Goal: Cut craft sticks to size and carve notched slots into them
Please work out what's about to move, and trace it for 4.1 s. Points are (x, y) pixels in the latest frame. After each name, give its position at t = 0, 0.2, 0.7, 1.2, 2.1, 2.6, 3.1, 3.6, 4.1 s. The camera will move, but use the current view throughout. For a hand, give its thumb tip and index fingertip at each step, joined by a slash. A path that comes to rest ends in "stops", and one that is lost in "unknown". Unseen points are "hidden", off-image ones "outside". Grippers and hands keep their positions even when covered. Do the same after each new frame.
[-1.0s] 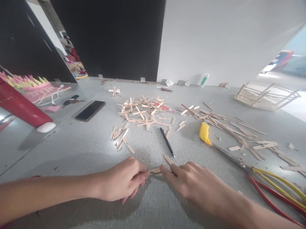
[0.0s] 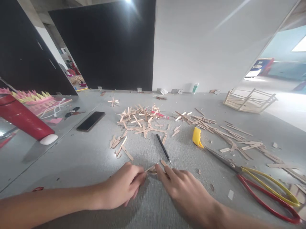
wooden craft stick with marked slot: (149, 170) (149, 160) (148, 165) (147, 178) (156, 175) (157, 174) (150, 177) stops
slim yellow craft knife: hidden (160, 166) (163, 175) (168, 177) (179, 159) (181, 158) (171, 154) hidden hidden
left hand: (149, 171)/(138, 190) (149, 163)/(146, 178) (151, 175)/(154, 181) (154, 179)/(152, 181) (152, 178)/(154, 190) (150, 175)/(150, 180) (147, 173)/(140, 190) (147, 177)/(136, 191) (147, 177)/(137, 191)
right hand: (177, 183)/(157, 166) (168, 170)/(160, 170) (165, 174)/(160, 184) (166, 177)/(172, 190) (161, 162)/(171, 176) (164, 160)/(176, 176) (173, 157)/(166, 159) (181, 189)/(158, 176) (182, 189)/(159, 176)

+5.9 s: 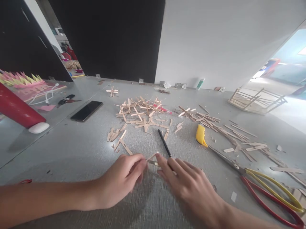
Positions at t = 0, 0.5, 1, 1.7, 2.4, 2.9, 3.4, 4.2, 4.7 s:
wooden craft stick with marked slot: (150, 158) (150, 166) (145, 151) (142, 141) (146, 154) (147, 157) stops
slim yellow craft knife: (160, 165) (161, 169) (155, 160) (158, 161) stops
left hand: (146, 161)/(141, 178) (149, 174)/(153, 168) (138, 156)/(134, 168) (140, 145)/(143, 141) (144, 158)/(140, 166) (144, 159)/(140, 166) (144, 159)/(142, 166) (142, 159)/(144, 157) (145, 159)/(145, 163)
right hand: (171, 172)/(156, 157) (171, 175)/(159, 162) (161, 166)/(151, 157) (168, 168)/(157, 158) (169, 168)/(157, 159) (168, 167)/(155, 158) (167, 168)/(156, 159) (166, 167)/(157, 162) (166, 167)/(157, 164)

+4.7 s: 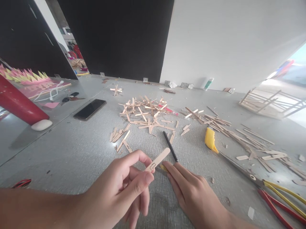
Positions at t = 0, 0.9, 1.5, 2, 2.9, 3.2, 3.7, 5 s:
wooden craft stick with marked slot: (155, 163) (156, 161) (153, 163) (152, 187) (152, 194) (154, 194) (159, 195) (163, 184)
slim yellow craft knife: (164, 169) (164, 169) (164, 170) (175, 165) (182, 163) stops
large yellow utility knife: (210, 139) (210, 139) (210, 139) (210, 139) (188, 130) (184, 130) (217, 122) (207, 161)
left hand: (153, 168)/(151, 170) (153, 166)/(146, 179) (150, 164)/(141, 182) (149, 192)/(140, 193) (153, 196)/(160, 177) (155, 211)/(162, 182) outside/(154, 214) (148, 208)/(166, 192)
right hand: (173, 175)/(163, 170) (171, 174)/(164, 173) (170, 175)/(160, 168) (181, 159)/(174, 155) (207, 135)/(200, 134) (197, 136)/(194, 136) (200, 136)/(200, 141) (182, 153)/(173, 165)

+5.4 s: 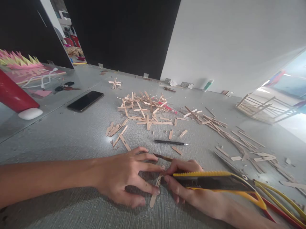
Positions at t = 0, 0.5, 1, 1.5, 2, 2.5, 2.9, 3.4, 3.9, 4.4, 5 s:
wooden craft stick with marked slot: (157, 188) (152, 179) (153, 187) (152, 190) (151, 195) (151, 196) (152, 195) (153, 195) (153, 197) stops
large yellow utility knife: (215, 183) (210, 197) (207, 195) (206, 198) (208, 202) (207, 210) (214, 216) (218, 212) (212, 206) (208, 210) (214, 211)
left hand: (144, 206)/(157, 195) (152, 202)/(163, 171) (153, 218)/(168, 176) (157, 206)/(165, 180) (156, 213)/(166, 182) (157, 216)/(166, 186) (158, 214)/(164, 188) (158, 215)/(165, 183) (162, 214)/(165, 176) (160, 215)/(163, 189) (162, 216)/(162, 188)
right hand: (164, 178)/(168, 184) (159, 178)/(165, 189) (158, 177)/(167, 189) (157, 178)/(169, 193) (156, 182)/(168, 200) (159, 186)/(171, 200) (159, 192)/(172, 200) (160, 183)/(172, 199) (158, 186)/(168, 198) (157, 191)/(168, 198) (159, 189)/(174, 198)

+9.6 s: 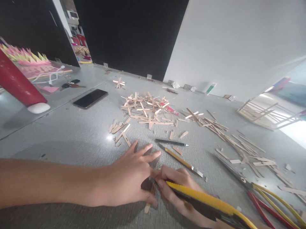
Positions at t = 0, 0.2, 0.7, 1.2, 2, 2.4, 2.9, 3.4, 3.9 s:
wooden craft stick with marked slot: (152, 192) (152, 193) (152, 192) (152, 192) (151, 192) (152, 193) (150, 187) (134, 168) (129, 170)
large yellow utility knife: (208, 205) (209, 205) (215, 201) (213, 203) (214, 199) (212, 199) (209, 190) (209, 223) outside
left hand: (158, 211)/(154, 189) (159, 210)/(156, 188) (159, 210)/(155, 188) (161, 208)/(156, 189) (161, 211)/(159, 186) (160, 212)/(159, 189) (157, 208)/(164, 177) (138, 172)/(137, 164) (121, 168)/(120, 168)
right hand: (157, 183)/(167, 193) (158, 184)/(167, 193) (159, 179)/(169, 194) (157, 183)/(168, 194) (159, 184)/(167, 193) (157, 183)/(167, 194) (161, 178)/(168, 190) (164, 188)/(165, 192) (161, 194)/(162, 197)

